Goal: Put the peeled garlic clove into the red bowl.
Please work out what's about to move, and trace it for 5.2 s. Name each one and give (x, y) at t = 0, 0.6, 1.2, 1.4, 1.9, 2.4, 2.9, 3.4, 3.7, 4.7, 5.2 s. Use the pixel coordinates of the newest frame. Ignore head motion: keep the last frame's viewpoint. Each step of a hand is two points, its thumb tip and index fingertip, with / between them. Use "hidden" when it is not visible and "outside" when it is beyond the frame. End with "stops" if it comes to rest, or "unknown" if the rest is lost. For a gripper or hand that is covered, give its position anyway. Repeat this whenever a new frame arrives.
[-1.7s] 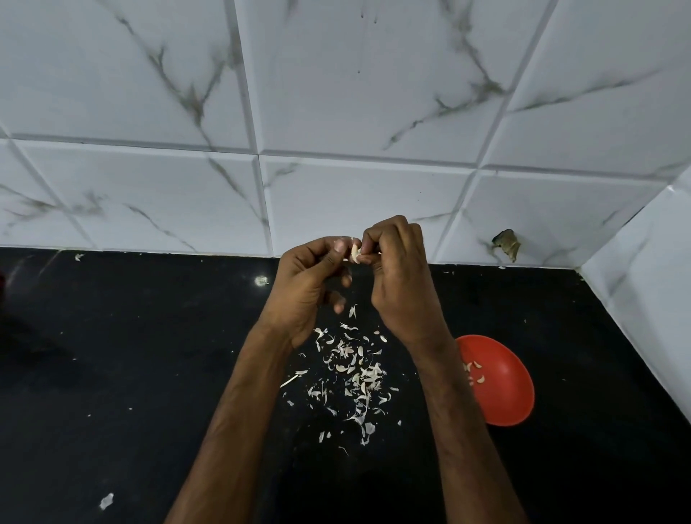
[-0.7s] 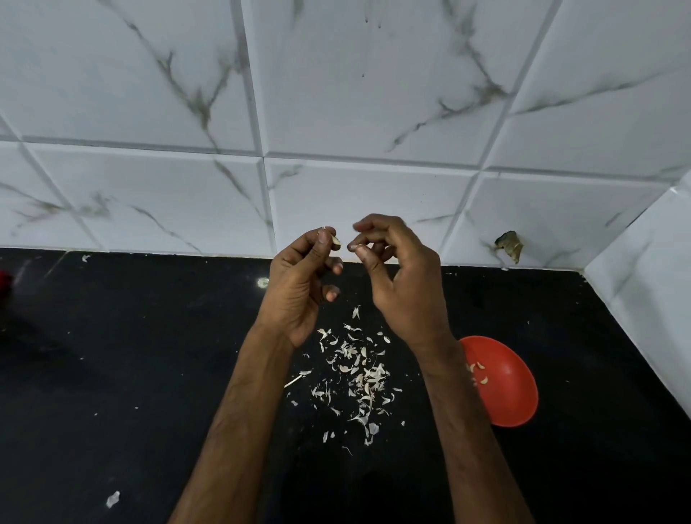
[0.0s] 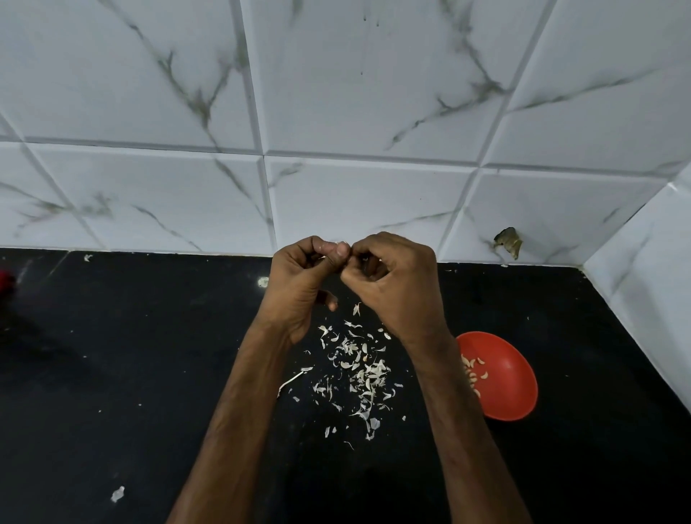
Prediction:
small garlic clove: hidden hidden hidden (342, 256) (346, 259) (346, 256) (347, 253) (342, 239) (350, 234) (358, 234) (356, 232)
left hand: (346, 248)/(340, 259) (343, 247)/(338, 261) (350, 249)/(350, 262) (341, 244)/(345, 258) (341, 249)/(347, 265) (351, 257)/(354, 274) (342, 256)/(350, 253) (339, 246)/(342, 239) (347, 240)/(351, 235) (352, 239)/(357, 234) (350, 235)/(354, 233)
right hand: (353, 255)/(355, 260) (353, 255)/(349, 256) (352, 260)/(353, 261) (349, 256)/(347, 256) (349, 266)/(351, 263) (361, 270)/(363, 267) (384, 273)/(370, 256) (385, 241)/(373, 237) (366, 238)/(363, 235) (363, 236)/(367, 248) (355, 233)/(358, 238)

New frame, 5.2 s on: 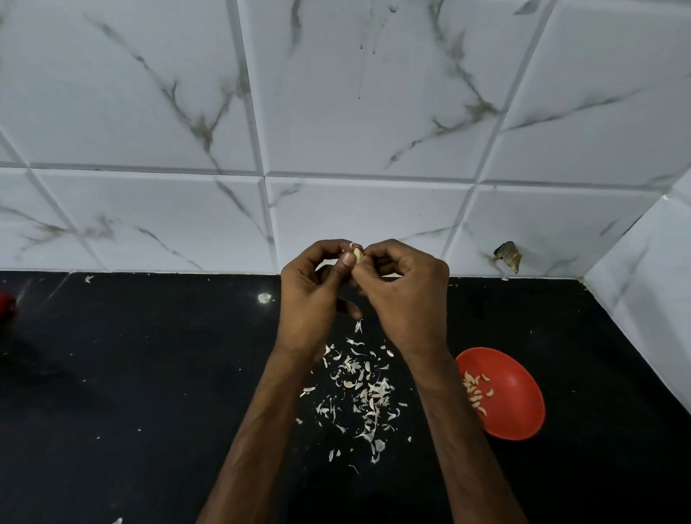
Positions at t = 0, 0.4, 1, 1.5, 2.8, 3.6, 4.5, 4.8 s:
small garlic clove: (357, 254) (360, 249) (358, 253) (359, 258) (338, 259) (341, 298) (381, 351) (404, 357)
left hand: (352, 257)/(356, 255) (349, 255)/(355, 249) (353, 261)/(356, 252) (346, 267)/(356, 259) (336, 263)/(352, 260) (340, 303)/(336, 303) (379, 358)/(374, 352) (398, 366)/(397, 359)
right hand: (356, 255)/(359, 259) (358, 253)/(362, 259) (363, 248)/(362, 259) (358, 262)/(363, 265) (372, 267)/(367, 269) (360, 350)/(373, 360) (398, 347)/(390, 357) (428, 343)/(397, 347)

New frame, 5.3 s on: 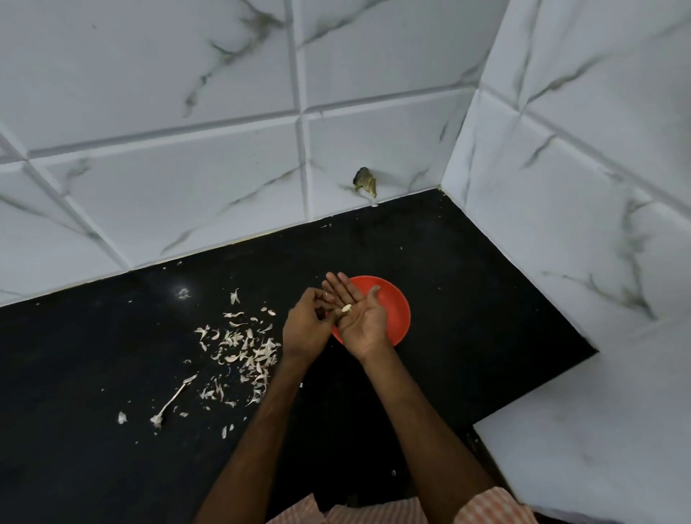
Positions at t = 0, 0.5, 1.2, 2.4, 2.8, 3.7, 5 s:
small garlic clove: (345, 308) (365, 290) (366, 301) hidden hidden hidden hidden
left hand: (340, 313)/(332, 300) (362, 294)/(349, 289) (364, 305)/(351, 299) (240, 395)/(244, 384) (232, 382)/(228, 382) (236, 363)/(240, 380) (226, 341)/(231, 367)
right hand: (373, 285)/(337, 280) (371, 289)/(369, 286) (389, 294)/(389, 286) (280, 378)/(269, 374) (274, 369)/(266, 362) (248, 372)/(242, 365) (237, 342)/(236, 338)

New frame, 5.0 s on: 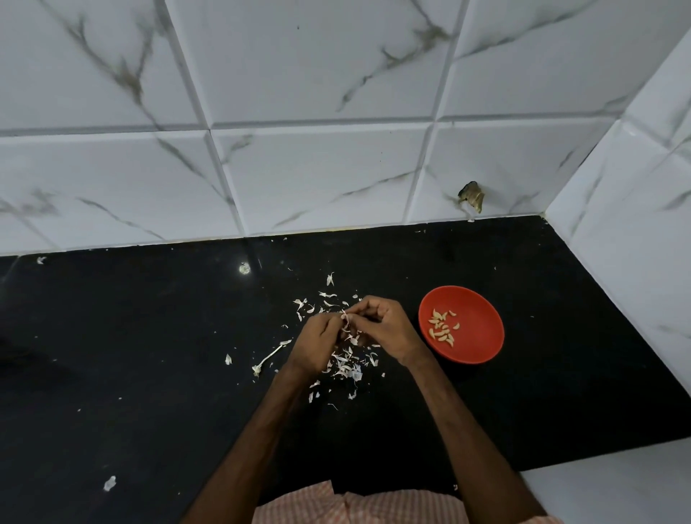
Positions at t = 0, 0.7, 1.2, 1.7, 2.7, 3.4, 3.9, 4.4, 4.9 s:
small garlic clove: (344, 317) (337, 298) (342, 288) (332, 287) (341, 282) (324, 271) (330, 272) (343, 277) (332, 269)
left hand: (342, 315)/(343, 339) (335, 298)/(328, 321) (329, 284)/(330, 315) (333, 292)/(328, 297) (340, 287)/(338, 292) (326, 274)/(334, 283) (326, 273)/(336, 286) (340, 274)/(341, 288) (323, 265)/(335, 282)
right hand: (349, 318)/(347, 315) (340, 302)/(336, 296) (345, 289)/(342, 287) (359, 292)/(349, 286) (346, 282)/(344, 283) (338, 283)/(335, 290) (352, 279)/(347, 277) (343, 269)/(342, 269) (340, 271)/(332, 271)

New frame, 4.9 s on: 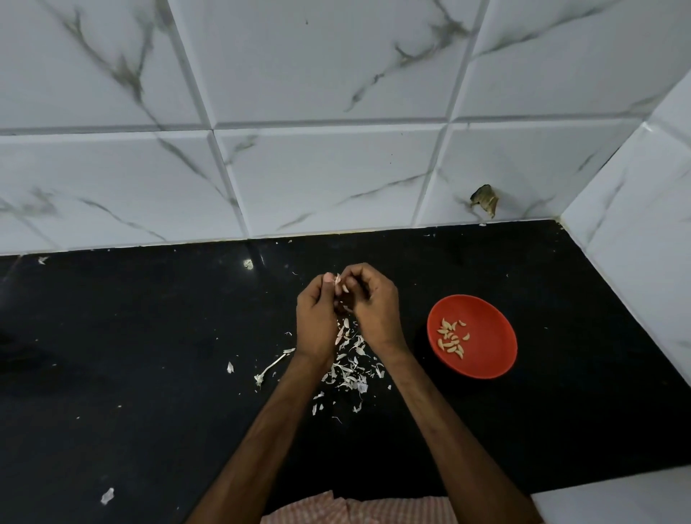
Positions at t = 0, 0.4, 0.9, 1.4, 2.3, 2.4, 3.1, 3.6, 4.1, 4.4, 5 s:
small garlic clove: (339, 281) (350, 275) (353, 275) (349, 277) (343, 282) (343, 281) (345, 281) (343, 286) (344, 288) (341, 286) (336, 283)
left hand: (329, 276)/(341, 294) (319, 277)/(329, 301) (334, 308)/(335, 307) (343, 283)/(342, 271) (335, 283)/(336, 272) (336, 284)/(338, 272) (341, 289)/(343, 276) (337, 289)/(340, 281) (340, 290)/(345, 284) (342, 286)/(344, 286) (330, 285)/(339, 276)
right hand: (347, 283)/(339, 283) (355, 280)/(350, 270) (356, 281)/(358, 268) (354, 283)/(357, 274) (347, 284)/(342, 287) (346, 284)/(344, 290) (348, 282)/(348, 285) (345, 289)/(342, 294) (341, 292)/(346, 301) (344, 287)/(353, 301) (343, 281)/(342, 290)

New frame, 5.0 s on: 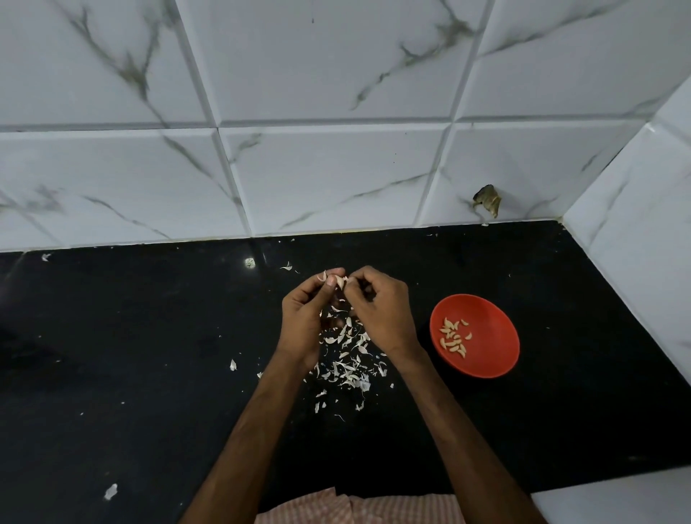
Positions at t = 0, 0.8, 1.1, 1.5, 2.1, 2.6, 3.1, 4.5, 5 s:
right hand: (348, 279)/(347, 288) (343, 280)/(347, 283) (344, 281)/(352, 286) (343, 279)/(349, 280) (360, 281)/(360, 279) (348, 274)/(346, 268) (338, 278)/(346, 281) (341, 273)/(347, 259) (337, 278)/(358, 259)

